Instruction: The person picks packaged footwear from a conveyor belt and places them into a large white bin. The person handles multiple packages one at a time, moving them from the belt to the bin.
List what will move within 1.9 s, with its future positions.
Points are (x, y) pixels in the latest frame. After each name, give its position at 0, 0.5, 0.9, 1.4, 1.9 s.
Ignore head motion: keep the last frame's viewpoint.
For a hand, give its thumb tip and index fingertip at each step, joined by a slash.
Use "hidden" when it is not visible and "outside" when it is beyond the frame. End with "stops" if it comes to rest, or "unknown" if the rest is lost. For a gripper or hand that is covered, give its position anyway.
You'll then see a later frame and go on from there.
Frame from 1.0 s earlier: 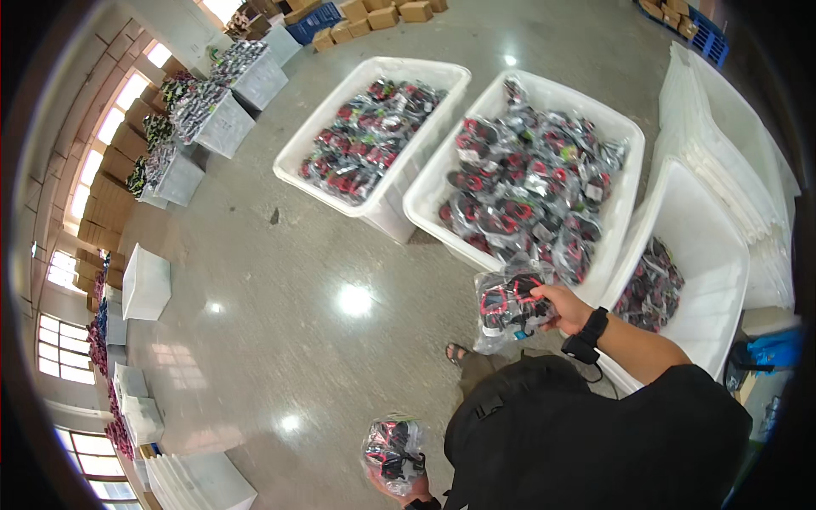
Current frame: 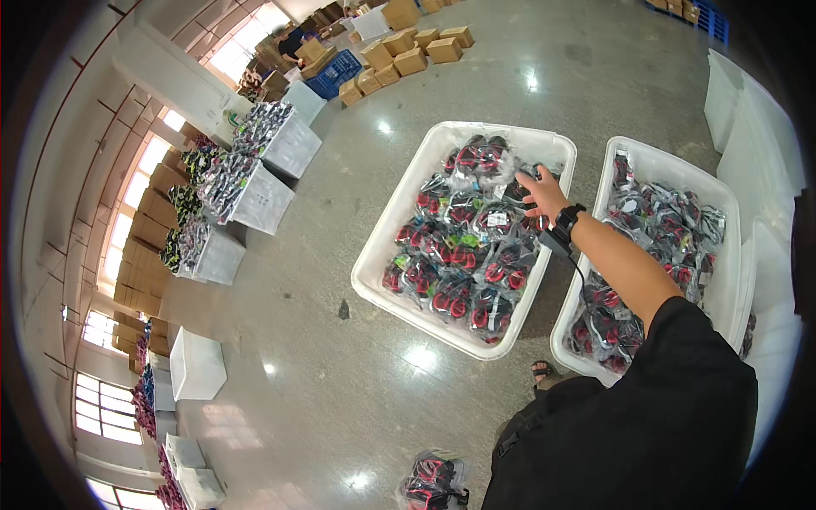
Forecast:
bagged black and red sandals: (431, 482) (441, 401) (519, 428) (638, 460) (726, 447)
left hand: (439, 469)/(428, 456) (409, 400)/(430, 385) (506, 405)/(532, 407) (637, 439)/(649, 440) (736, 425)/(737, 431)
right hand: (520, 178)/(534, 176) (529, 351)/(527, 352) (559, 426)/(564, 410) (654, 498)/(652, 489) unknown

